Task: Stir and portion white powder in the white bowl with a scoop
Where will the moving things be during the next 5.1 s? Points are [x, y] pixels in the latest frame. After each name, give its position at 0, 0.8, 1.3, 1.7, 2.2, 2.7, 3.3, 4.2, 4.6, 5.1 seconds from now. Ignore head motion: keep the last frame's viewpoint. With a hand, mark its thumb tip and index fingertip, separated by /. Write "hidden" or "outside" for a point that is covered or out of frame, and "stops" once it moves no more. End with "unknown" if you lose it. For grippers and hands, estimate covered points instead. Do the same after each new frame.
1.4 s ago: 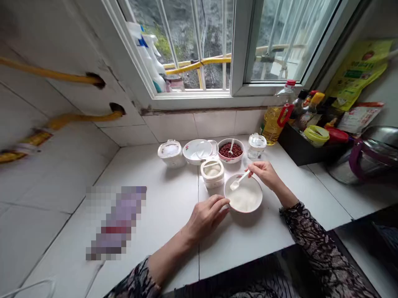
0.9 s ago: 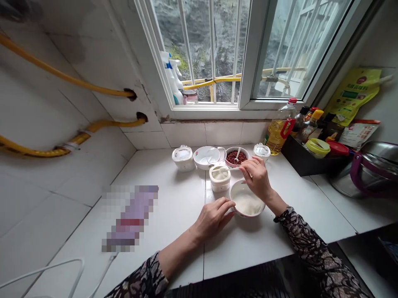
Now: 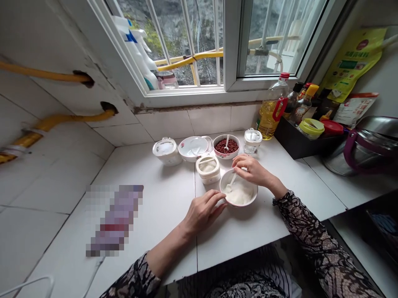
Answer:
small white plastic scoop: [232, 181] [232, 179] [234, 175] [228, 159] [229, 155] [234, 174] [233, 179] [222, 162] [232, 168] [232, 182]
right hand: [233, 168]/[234, 176] [235, 166]/[235, 172] [239, 161]/[238, 169] [238, 150]/[237, 161] [242, 150]/[241, 158] [239, 163]/[242, 171] [237, 166]/[242, 175] [228, 160]/[228, 165] [240, 157]/[243, 167] [235, 169]/[234, 177]

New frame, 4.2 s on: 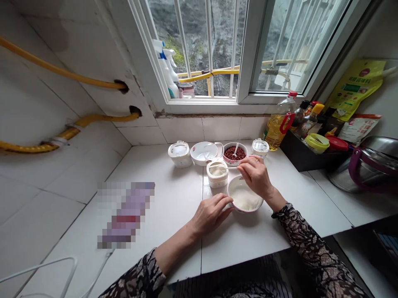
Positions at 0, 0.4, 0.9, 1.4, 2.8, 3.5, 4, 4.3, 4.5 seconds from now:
small white plastic scoop: [231, 168] [241, 174] [240, 188] [243, 180] [245, 182] [243, 188] [243, 183] [236, 163] [229, 166]
right hand: [238, 166]/[237, 171] [249, 165]/[251, 175] [242, 176]/[241, 183] [248, 168]/[247, 175] [251, 168]/[254, 177] [247, 175]/[253, 183] [248, 170]/[251, 179] [248, 157]/[245, 168] [235, 166]/[235, 174]

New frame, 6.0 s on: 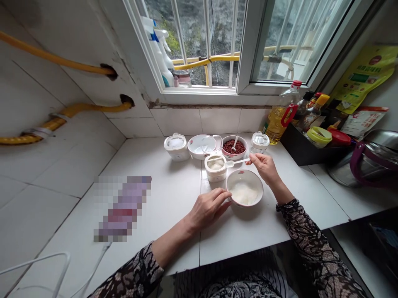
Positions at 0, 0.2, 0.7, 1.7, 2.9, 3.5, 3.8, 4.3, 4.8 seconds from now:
small white plastic scoop: [238, 162] [232, 156] [238, 165] [238, 184] [239, 166] [233, 156] [247, 174] [244, 178] [244, 178]
right hand: [248, 153]/[248, 165] [245, 152]/[242, 161] [248, 155]/[249, 165] [241, 172]/[244, 181] [246, 154]/[248, 166] [244, 151]/[243, 161] [254, 163]/[255, 172] [250, 167]/[251, 176] [251, 164]/[252, 174]

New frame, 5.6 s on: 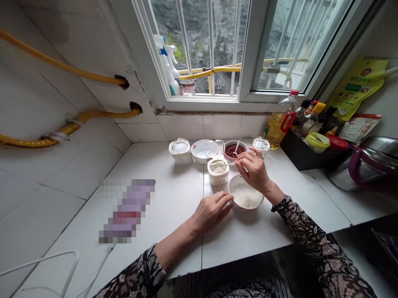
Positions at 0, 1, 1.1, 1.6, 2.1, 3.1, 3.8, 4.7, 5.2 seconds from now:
small white plastic scoop: [229, 161] [242, 190] [242, 188] [243, 185] [245, 180] [244, 180] [246, 179] [235, 162] [240, 186]
right hand: [235, 161]/[237, 168] [245, 178]/[246, 187] [246, 176]/[246, 185] [249, 173]/[248, 180] [251, 167]/[251, 176] [250, 168]/[252, 177] [253, 168]/[252, 176] [246, 157]/[246, 166] [241, 176]/[241, 184]

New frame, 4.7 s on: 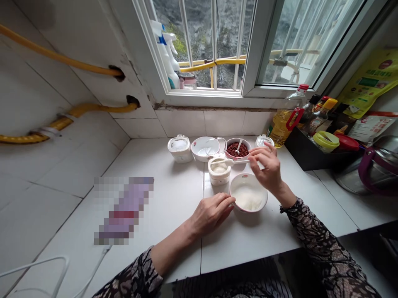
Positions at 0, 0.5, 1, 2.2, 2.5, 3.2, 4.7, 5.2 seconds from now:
small white plastic scoop: [238, 162] [242, 188] [242, 185] [237, 158] [239, 162] [242, 186] [247, 177] [243, 186]
right hand: [249, 157]/[250, 166] [244, 176]/[244, 185] [247, 172]/[246, 180] [248, 154]/[246, 162] [251, 158]/[249, 165] [246, 175]/[246, 181] [251, 167]/[253, 174] [247, 173]/[248, 182]

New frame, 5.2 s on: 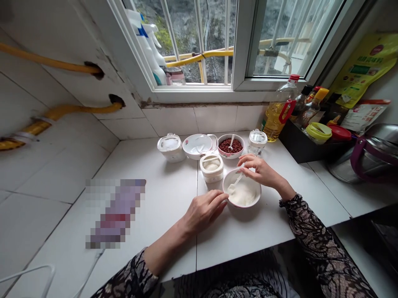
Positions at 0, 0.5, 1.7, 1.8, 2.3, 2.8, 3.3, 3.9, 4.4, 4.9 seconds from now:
small white plastic scoop: [236, 182] [238, 174] [235, 173] [233, 184] [233, 179] [236, 181] [236, 182] [238, 176] [227, 158] [228, 163]
right hand: [239, 169]/[241, 178] [244, 160]/[247, 170] [241, 165]/[242, 170] [236, 173]/[239, 177] [236, 170]/[239, 174] [238, 167]/[241, 176] [238, 168]/[241, 175] [243, 159]/[249, 172] [237, 152]/[238, 161] [236, 162]/[239, 167]

